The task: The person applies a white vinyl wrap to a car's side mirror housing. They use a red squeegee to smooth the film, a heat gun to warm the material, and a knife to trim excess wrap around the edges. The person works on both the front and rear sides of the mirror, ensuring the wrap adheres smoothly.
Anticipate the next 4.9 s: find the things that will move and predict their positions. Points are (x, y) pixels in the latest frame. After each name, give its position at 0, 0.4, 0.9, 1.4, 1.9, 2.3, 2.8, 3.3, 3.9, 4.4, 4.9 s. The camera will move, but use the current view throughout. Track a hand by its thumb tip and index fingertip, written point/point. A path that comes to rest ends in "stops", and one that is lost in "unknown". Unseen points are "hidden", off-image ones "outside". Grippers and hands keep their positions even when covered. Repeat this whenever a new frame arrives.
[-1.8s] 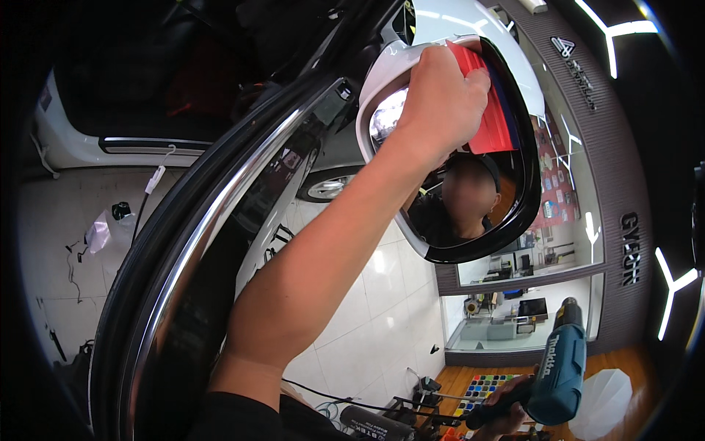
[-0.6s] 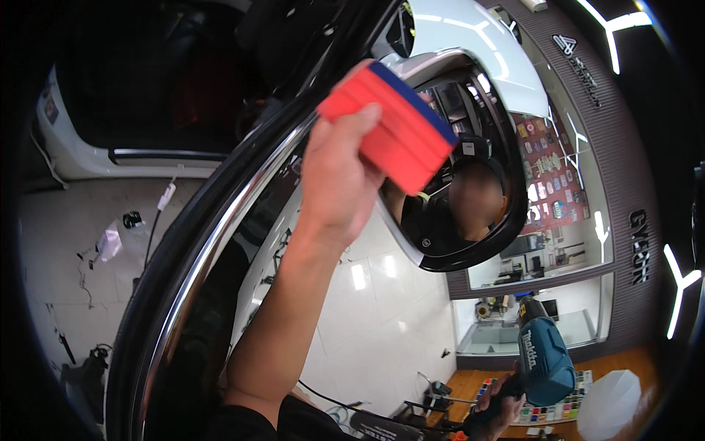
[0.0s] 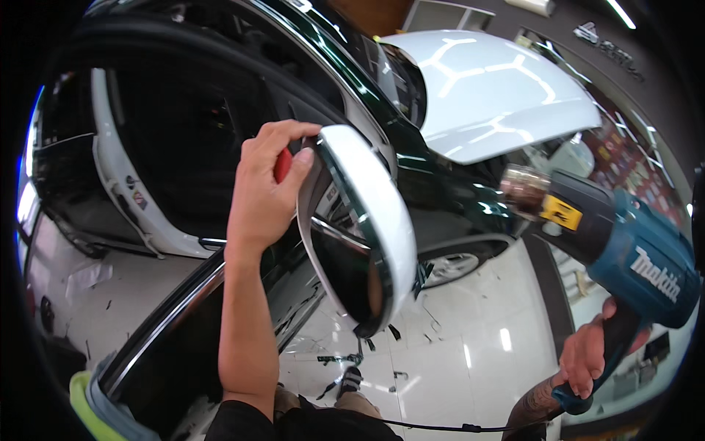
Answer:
teal Makita heat gun: (633, 256) (546, 90) (555, 74) (598, 150) (609, 227) (538, 313) (449, 363) (344, 374) (312, 401) hidden hidden
red squeegee with blue edge: (283, 165) (246, 219) (246, 229) (231, 259) (242, 295) (265, 363) (324, 342) (327, 373) outside (315, 426) (326, 402)
slim metal utility knife: hidden hidden hidden hidden hidden hidden hidden hidden hidden (306, 410) (350, 379)
left hand: (306, 156)/(312, 135) (261, 132)/(267, 144) (264, 144)/(271, 154) (251, 177)/(257, 185) (274, 210)/(280, 220) (310, 275)/(297, 269) (341, 321)/(332, 327) (355, 364)/(352, 354) unknown
right hand: (636, 326)/(594, 307) (575, 123)/(536, 132) (572, 85)/(540, 116) (613, 175)/(571, 218) (625, 255)/(570, 286) (573, 361)/(506, 341) (484, 381)/(458, 380) (362, 383)/(357, 370) (312, 424)/(319, 422) (315, 409)/(317, 408) (358, 396)/(358, 394)

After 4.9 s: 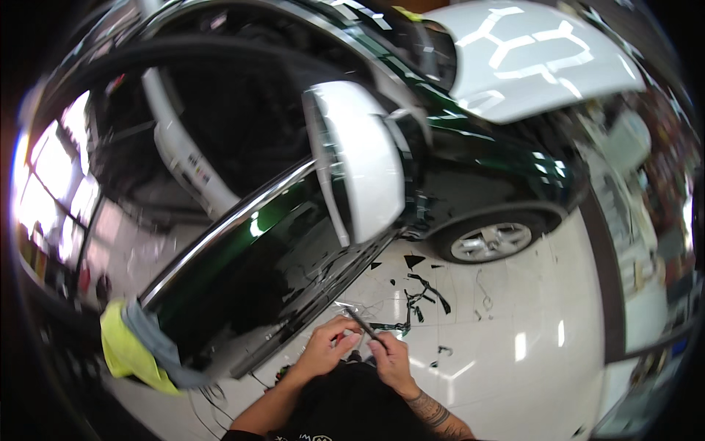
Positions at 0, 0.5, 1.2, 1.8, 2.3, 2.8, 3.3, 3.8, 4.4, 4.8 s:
red squeegee with blue edge: (334, 342) (281, 383) hidden hidden hidden hidden hidden hidden hidden hidden
slim metal utility knife: (363, 325) (361, 395) (358, 415) hidden hidden hidden hidden hidden hidden hidden
left hand: (357, 338)/(360, 328) (306, 363)/(302, 377) (299, 371)/(296, 373) (271, 349)/(273, 339) unknown
right hand: (367, 344)/(370, 343) (378, 402)/(366, 394) (435, 433)/(396, 426) outside (399, 361)/(407, 344) (450, 226)/(431, 235) (446, 196)/(440, 208) (463, 207)/(462, 208) (368, 192)/(397, 137) (364, 195)/(393, 139)

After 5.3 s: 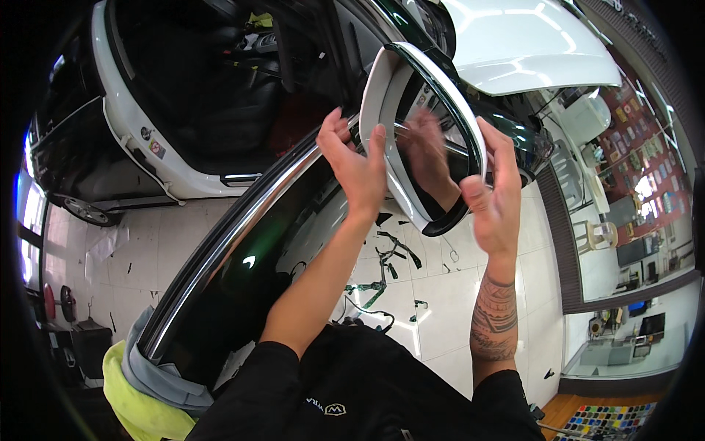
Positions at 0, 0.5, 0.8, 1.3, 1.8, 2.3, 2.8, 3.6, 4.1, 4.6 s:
dark green vinyl wrap piece: (500, 195) (500, 195) (500, 195) (486, 190) (475, 186) (532, 137) (535, 100) (672, 254) (653, 225) (371, 47)
left hand: (377, 124)/(358, 110) (400, 81)/(416, 85) (357, 122)/(366, 115) (337, 135)/(344, 133) (350, 90)/(356, 90) (295, 82)/(306, 82) (247, 93)/(258, 91) (579, 234)/(636, 211) (557, 146)/(565, 122) (309, 70)/(317, 77)
right hand: (461, 182)/(482, 123) (517, 135)/(476, 118) (479, 150)/(465, 171) (534, 122)/(537, 136) (462, 155)/(440, 168) (505, 106)/(524, 129) (518, 81)/(522, 93) (609, 196)/(633, 188) (574, 178)/(570, 174) (391, 7)/(365, 7)

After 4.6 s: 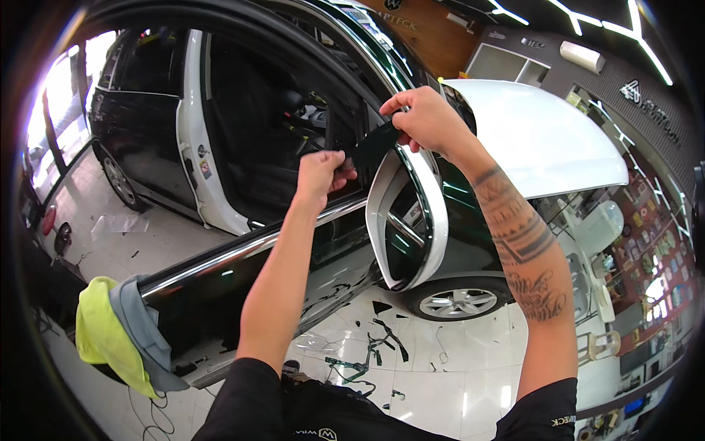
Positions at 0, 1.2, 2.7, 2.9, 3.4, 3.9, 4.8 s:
dark green vinyl wrap piece: (374, 146) (373, 162) (377, 172) (376, 168) (373, 164) (357, 152) (344, 149)
left hand: (342, 153)/(346, 160) (354, 202)/(357, 201) (363, 218)/(361, 207) (369, 219)/(362, 199) (380, 172)/(376, 174) (353, 148)/(355, 146) (334, 159)/(333, 156)
right hand: (396, 120)/(382, 116) (392, 144)/(392, 144) (390, 157)/(396, 159) (398, 150)/(397, 154) (397, 150)/(397, 152) (377, 139)/(381, 139) (420, 158)/(410, 153)

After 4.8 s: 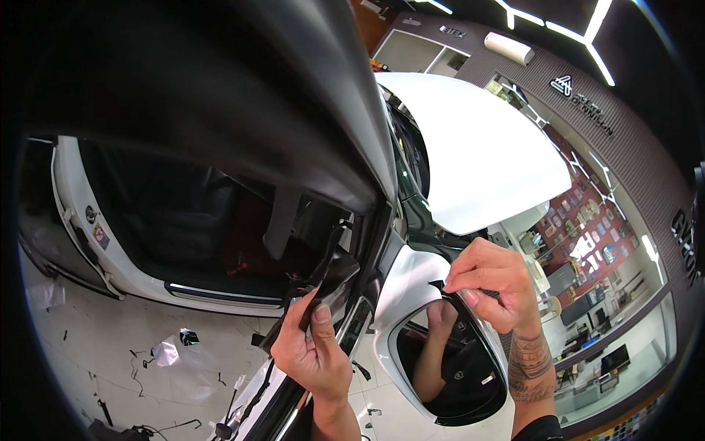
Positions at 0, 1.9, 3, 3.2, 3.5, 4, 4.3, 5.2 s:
slim metal utility knife: hidden (578, 372) (445, 255) (441, 258) (438, 261) (437, 259) (440, 259) (446, 259)
dark green vinyl wrap piece: (333, 281) (378, 356) (421, 304) stops
left hand: (321, 304)/(312, 291) (382, 311)/(400, 283) (397, 318)/(420, 292) (397, 316)/(420, 290) (399, 316)/(422, 293) (404, 321)/(424, 292) stops
right hand: (469, 295)/(454, 290) (606, 337)/(594, 336) (455, 232)/(441, 234) (452, 233)/(437, 235) (446, 236)/(429, 238) (444, 236)/(426, 239) (448, 235)/(430, 237) (458, 234)/(443, 236)

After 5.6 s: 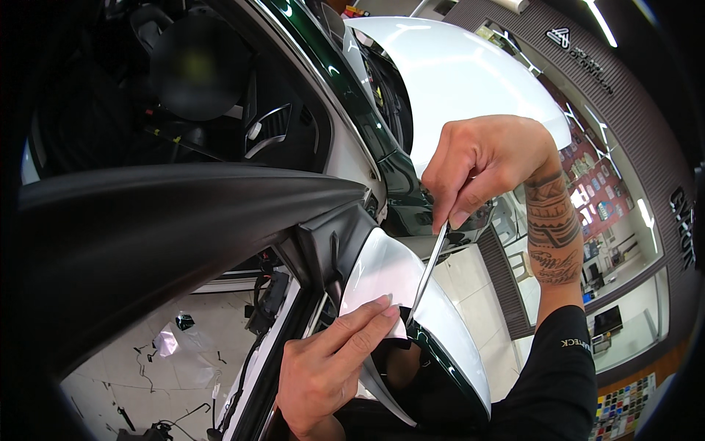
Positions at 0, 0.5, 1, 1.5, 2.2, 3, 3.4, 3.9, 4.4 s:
slim metal utility knife: (431, 265) (442, 265) (448, 262) (446, 218) (489, 247) (375, 218) (335, 256) (587, 234) (533, 285)
dark green vinyl wrap piece: (394, 326) (393, 326) (385, 323) (379, 318) (339, 340) (323, 313) (311, 341) (471, 238) (401, 361)
left hand: (360, 337)/(390, 308) (364, 337)/(390, 306) (364, 322)/(386, 299) (400, 310)/(409, 300) (381, 298)/(373, 291) (339, 277)/(329, 265) (272, 323)/(262, 310) (335, 259)/(338, 257) (328, 259)/(312, 243)
right hand: (453, 228)/(435, 229) (473, 232)/(455, 231) (482, 230)/(465, 230) (489, 217)/(474, 207) (495, 281)/(479, 282) (358, 271)/(351, 257) (316, 333)/(294, 300) (558, 260)/(540, 253) (542, 356)/(512, 341)

